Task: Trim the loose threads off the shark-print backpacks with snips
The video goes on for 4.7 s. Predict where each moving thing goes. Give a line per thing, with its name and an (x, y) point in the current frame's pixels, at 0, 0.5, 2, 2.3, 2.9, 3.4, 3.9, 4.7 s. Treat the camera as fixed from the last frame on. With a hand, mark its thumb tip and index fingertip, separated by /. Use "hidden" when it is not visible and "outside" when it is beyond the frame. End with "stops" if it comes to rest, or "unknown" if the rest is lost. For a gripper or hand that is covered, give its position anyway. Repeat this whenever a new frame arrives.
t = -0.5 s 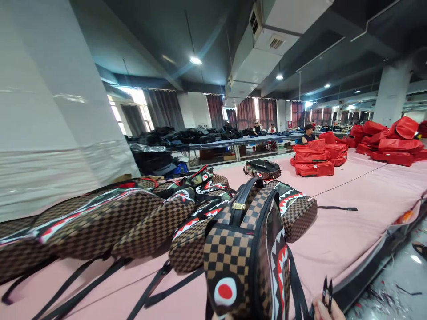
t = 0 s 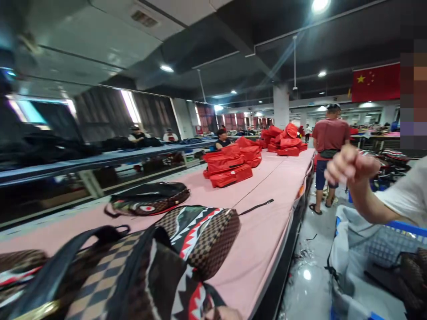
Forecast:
black thread snips with red ribbon: hidden (163, 307) (160, 289) (162, 292) (183, 243) outside outside outside

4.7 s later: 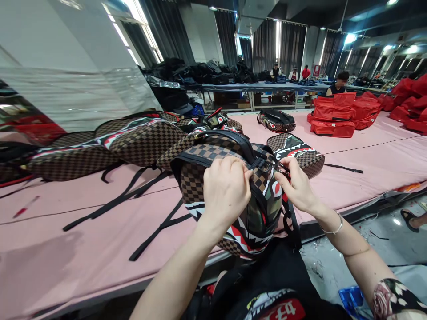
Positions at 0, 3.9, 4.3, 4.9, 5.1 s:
checkered shark-print backpack: (230, 191) (147, 113) (90, 179) stops
black thread snips with red ribbon: (283, 170) (281, 207) (307, 231) (277, 235) (285, 234)
left hand: (248, 170)/(243, 175) (193, 152)/(172, 137) (265, 219)/(266, 221) (281, 242)/(279, 239) (279, 242)/(278, 241)
right hand: (275, 175)/(279, 165) (279, 203)/(271, 206) (303, 225)/(299, 230) (274, 235)/(269, 238) (281, 219)/(277, 222)

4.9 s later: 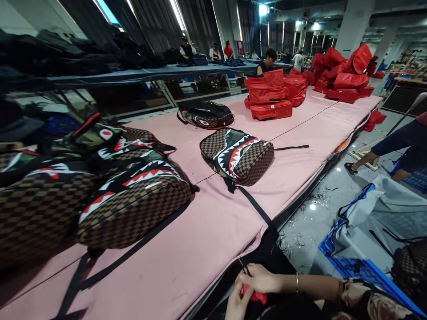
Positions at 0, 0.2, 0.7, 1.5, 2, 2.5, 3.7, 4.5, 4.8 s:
checkered shark-print backpack: (237, 156) (237, 156) (236, 155) (235, 230) (251, 227) (185, 305) outside outside (126, 315)
black thread snips with red ribbon: (247, 274) (257, 264) (256, 267) (255, 275) (291, 209) (233, 231) (243, 278) (234, 270) (236, 271)
left hand: (253, 284)/(252, 275) (251, 285)/(251, 278) (225, 315)/(228, 307) (234, 299)/(218, 257) (227, 302)/(220, 276) outside (223, 265)/(221, 269) (221, 261)/(221, 265) (189, 269)/(192, 270)
right hand: (242, 278)/(237, 286) (245, 249)/(242, 255) (244, 165)/(242, 161) (254, 256)/(246, 250) (286, 214)/(287, 211) (224, 239)/(230, 227) (245, 283)/(250, 279) (231, 275)/(238, 275) (237, 270)/(241, 274)

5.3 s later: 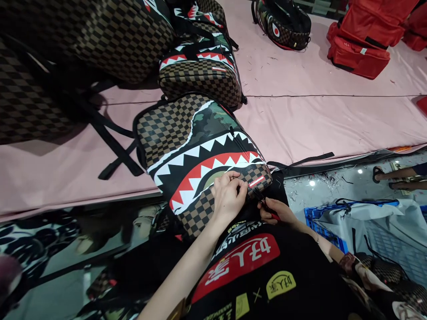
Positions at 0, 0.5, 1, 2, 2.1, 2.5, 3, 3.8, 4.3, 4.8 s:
black thread snips with red ribbon: (264, 207) (254, 199) (278, 174) (271, 174) (271, 174) (270, 175) (267, 176) (257, 182) (272, 169) (270, 170)
left hand: (246, 183)/(245, 190) (243, 183)/(244, 189) (249, 204)/(253, 205) (255, 208)/(263, 201) (255, 209)/(262, 201) (253, 209)/(260, 201) (251, 211)/(259, 202) (250, 213)/(257, 204) (250, 211)/(256, 204) (253, 209)/(259, 201)
right hand: (267, 198)/(259, 208) (254, 191)/(250, 201) (279, 182)/(276, 175) (275, 176)/(272, 172) (275, 176)/(272, 173) (275, 177)/(272, 174) (272, 178)/(268, 174) (264, 180)/(260, 179) (274, 172)/(272, 171) (274, 173)/(272, 171)

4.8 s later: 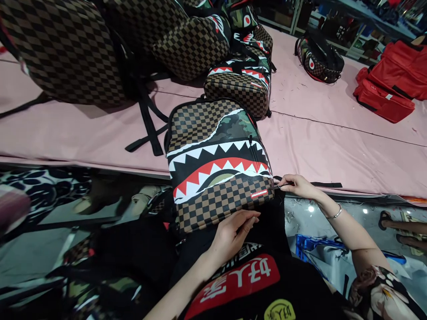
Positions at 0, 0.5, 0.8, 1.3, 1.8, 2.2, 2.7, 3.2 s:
black thread snips with red ribbon: (278, 186) (277, 186) (277, 186) (267, 190) (274, 184) (269, 189) (264, 190) (265, 190)
right hand: (281, 189)/(279, 188) (279, 189)/(278, 188) (278, 190)/(277, 187) (267, 192)/(267, 190) (277, 188)/(276, 186) (271, 191)/(270, 189) (266, 192)/(265, 190) (267, 192)/(266, 190)

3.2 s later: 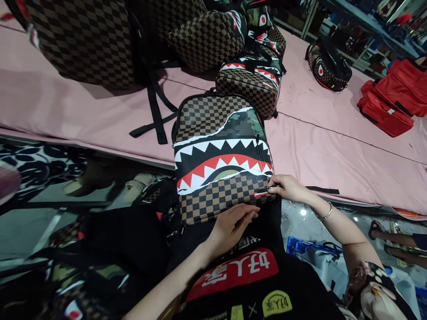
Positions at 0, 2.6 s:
left hand: (250, 215)/(259, 210) (219, 191)/(221, 189)

